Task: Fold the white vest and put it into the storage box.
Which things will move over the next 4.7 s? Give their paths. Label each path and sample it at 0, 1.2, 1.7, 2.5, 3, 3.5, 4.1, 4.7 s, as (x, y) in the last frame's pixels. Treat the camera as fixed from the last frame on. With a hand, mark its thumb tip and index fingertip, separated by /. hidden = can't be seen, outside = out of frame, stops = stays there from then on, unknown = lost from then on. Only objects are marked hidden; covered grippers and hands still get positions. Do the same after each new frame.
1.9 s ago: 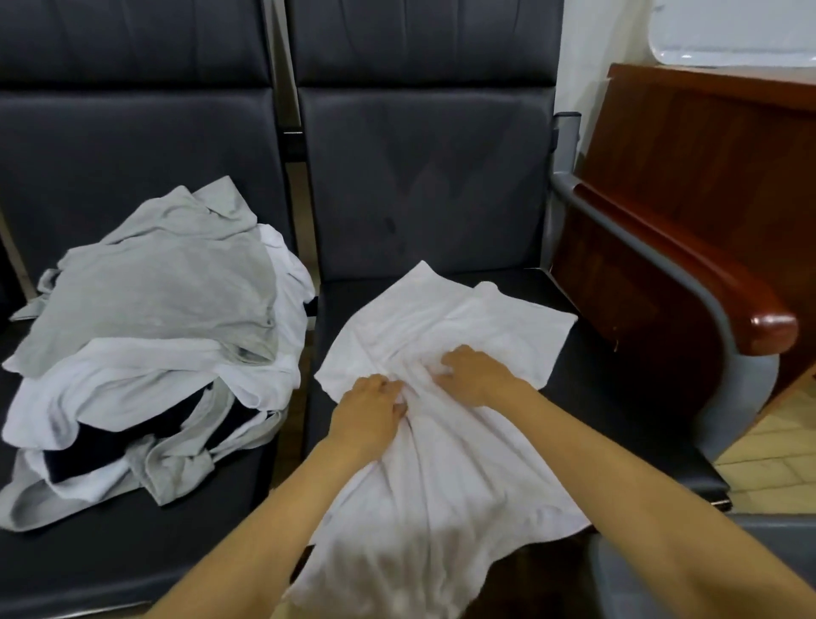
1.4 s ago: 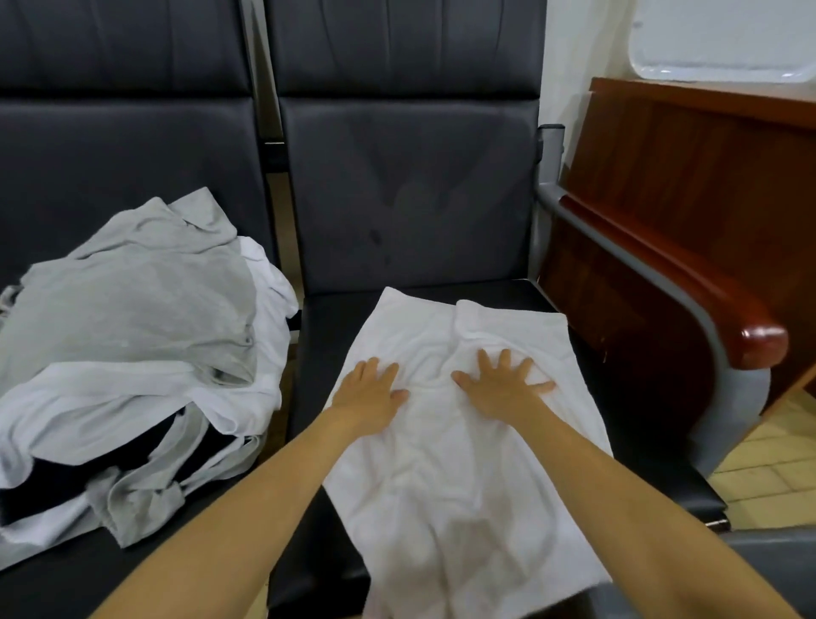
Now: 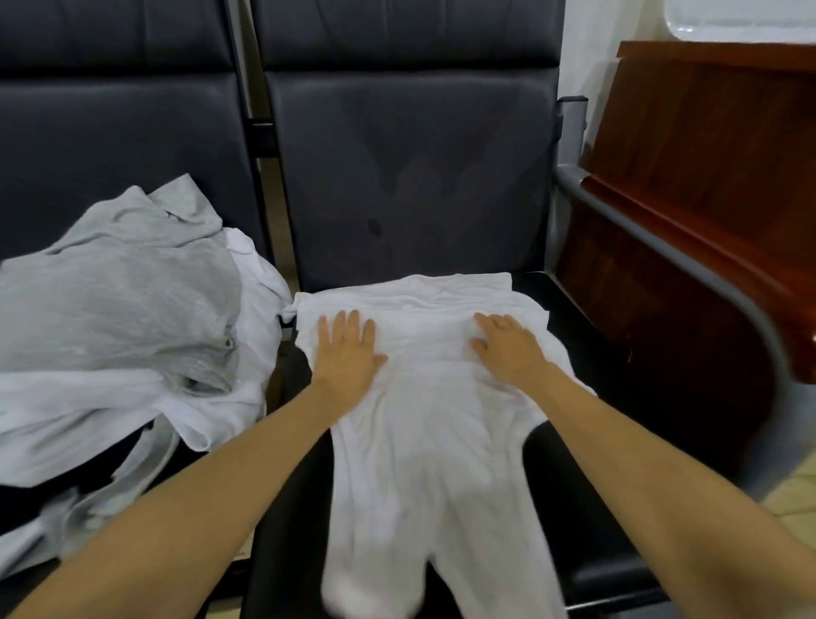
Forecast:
white vest: (433, 408) (422, 431) (433, 614) (411, 440) (419, 442) (423, 414) (459, 432) (456, 447)
left hand: (383, 354)/(371, 318) (332, 534)/(303, 533) (225, 614)/(233, 577) (281, 241)/(316, 235) (344, 324)/(353, 312) (467, 450)/(424, 400) (402, 526)/(363, 472) (252, 487)/(242, 459)
right hand: (474, 335)/(479, 312) outside/(494, 581) (686, 536)/(677, 558) (502, 214)/(497, 228) (452, 313)/(462, 302) (475, 399)/(481, 365) (580, 455)/(581, 429) (680, 469)/(652, 436)

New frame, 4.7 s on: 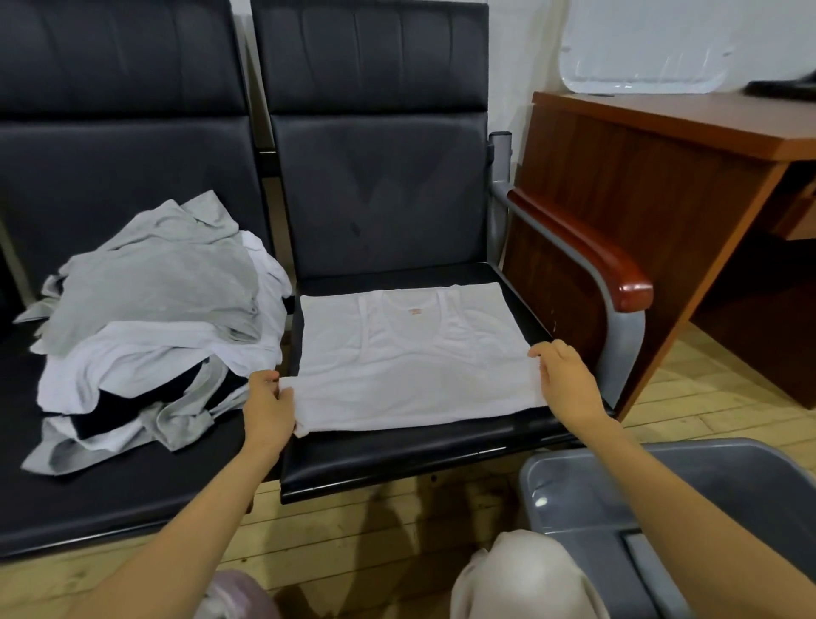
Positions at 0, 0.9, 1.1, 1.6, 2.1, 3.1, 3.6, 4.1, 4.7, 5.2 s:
white vest: (414, 361) (406, 344) (404, 343) (414, 336) (427, 347) (419, 341) (411, 349) (405, 358) (400, 366) (406, 380)
left hand: (284, 390)/(275, 376) (305, 409)/(293, 401) (311, 386)/(297, 415) (335, 387)/(317, 378) (459, 391)/(453, 375) (471, 372)/(461, 347) (431, 397)/(430, 395) (368, 414)/(376, 403) (350, 324)/(344, 311) (394, 367)/(389, 341)
right hand: (550, 367)/(536, 351) (338, 332)/(335, 331) (285, 325)/(289, 315) (320, 290)/(323, 278) (424, 304)/(427, 291) (445, 281)/(441, 289) (424, 319)/(417, 320) (482, 418)/(471, 405) (446, 318)/(436, 309) (423, 360)/(422, 340)

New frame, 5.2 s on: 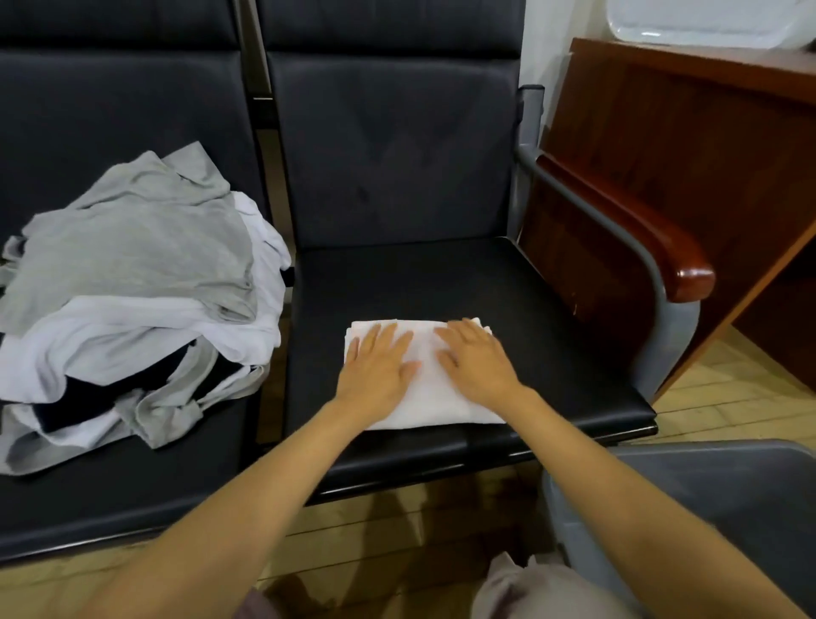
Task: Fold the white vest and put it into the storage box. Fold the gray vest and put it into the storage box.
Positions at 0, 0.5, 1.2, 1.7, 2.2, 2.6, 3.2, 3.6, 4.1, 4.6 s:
white vest: (427, 375) (436, 408) (736, 562) (746, 594) (752, 581) (672, 578) stops
gray vest: (138, 243) (138, 243) (138, 243) (138, 243) (138, 243) (138, 243) (138, 243) (135, 238) (118, 205) (280, 260)
left hand: (409, 356)/(403, 325) (394, 398)/(353, 381) (707, 503)/(732, 474) (719, 531)/(750, 528) (714, 554)/(712, 543) (579, 416)/(577, 384) (116, 343)/(102, 310) (50, 305)/(30, 283) (103, 263)/(49, 224) (262, 324)/(250, 286)
right hand: (441, 348)/(439, 324) (480, 402)/(485, 378) outside/(813, 570) outside (768, 596)/(766, 579) (645, 435)/(629, 407) (206, 327)/(193, 299) (201, 287)/(210, 278) (187, 165)/(188, 180) (361, 199)/(349, 216)

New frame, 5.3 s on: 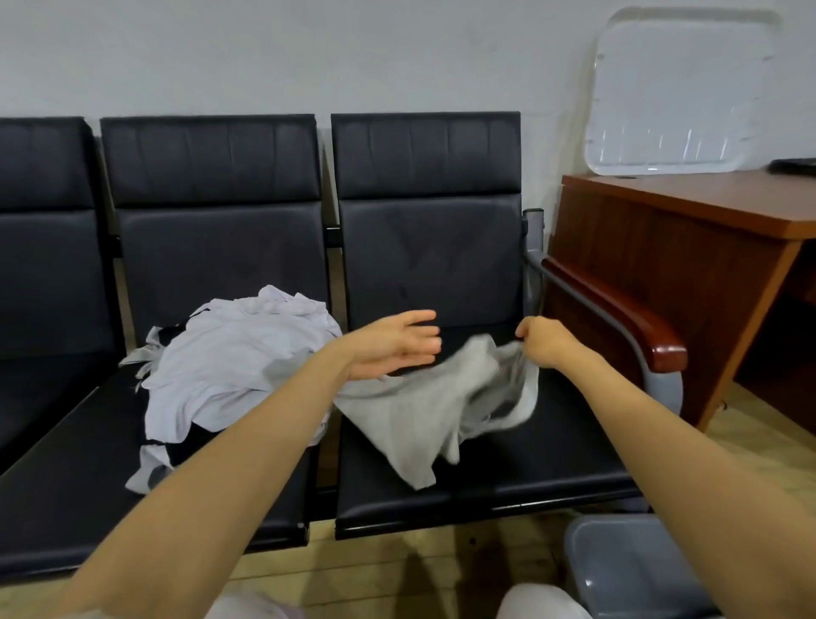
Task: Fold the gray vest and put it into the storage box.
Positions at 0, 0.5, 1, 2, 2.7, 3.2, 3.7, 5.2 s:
gray vest: (427, 402) (417, 424) (453, 434) (481, 425) (466, 427) (452, 443) (455, 407) (430, 414)
left hand: (436, 344)/(439, 320) (395, 452)/(394, 453) (365, 437)/(348, 429) (361, 427)/(357, 430) (360, 478)/(352, 463) (385, 453)/(362, 459) (327, 379)/(329, 376) (398, 367)/(388, 356)
right hand: (532, 343)/(519, 339) (423, 437)/(423, 423) (412, 445)/(412, 434) (422, 417)/(426, 430) (397, 450)/(412, 455) (445, 381)/(447, 383) (556, 368)/(550, 360) (460, 362)/(458, 353)

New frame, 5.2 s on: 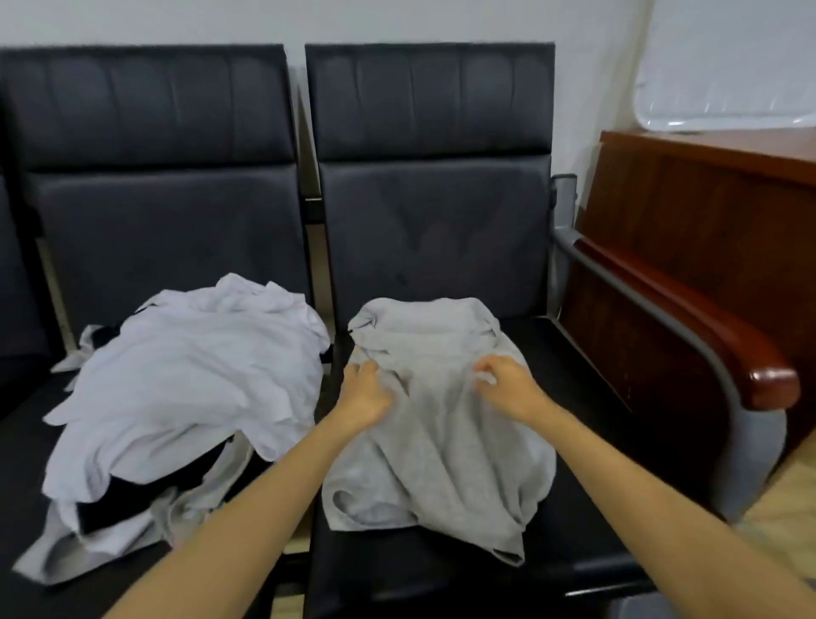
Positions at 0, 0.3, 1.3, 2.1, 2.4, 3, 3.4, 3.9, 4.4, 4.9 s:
gray vest: (433, 421) (437, 421) (443, 416) (443, 422) (443, 427) (439, 456) (443, 350) (431, 457) (434, 306) (438, 423)
left hand: (395, 388)/(382, 370) (390, 479)/(321, 445) (469, 463)/(463, 432) (393, 420)/(383, 427) (389, 426)/(396, 433) (366, 466)/(377, 449) (255, 158)/(253, 68) (245, 153)/(265, 154) (358, 60)/(342, 20) (345, 393)/(357, 376)
right hand: (476, 383)/(473, 369) (430, 489)/(465, 474) (501, 464)/(522, 466) (463, 485)/(498, 481) (532, 483)/(539, 460) (556, 424)/(559, 432) (674, 173)/(686, 124) (634, 158)/(600, 130) (546, 72)/(562, 30) (545, 350)/(529, 339)

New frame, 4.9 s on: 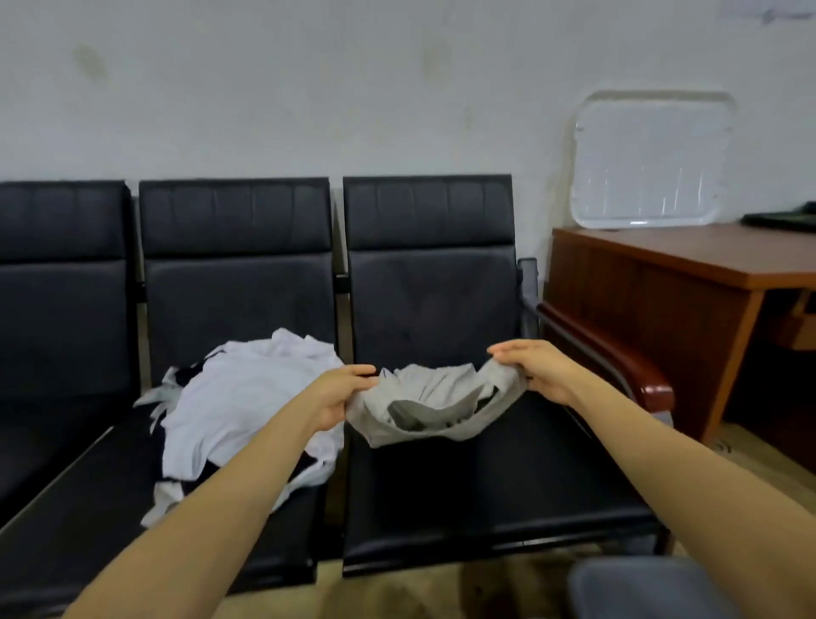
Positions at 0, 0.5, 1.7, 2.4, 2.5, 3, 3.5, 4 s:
gray vest: (433, 402) (432, 473) (428, 480) (446, 484) (449, 490) (446, 474) (448, 455) (441, 495)
left hand: (379, 383)/(385, 376) (389, 470)/(388, 474) (378, 426)/(366, 429) (425, 408)/(416, 407) (431, 400)/(416, 393) (412, 371)/(417, 371) (393, 365)/(399, 370) (409, 440)/(396, 447)
right hand: (495, 359)/(485, 353) (499, 460)/(493, 461) (460, 423)/(467, 432) (500, 414)/(511, 411) (493, 404)/(506, 404) (482, 388)/(488, 384) (489, 351)/(488, 355) (492, 425)/(493, 428)

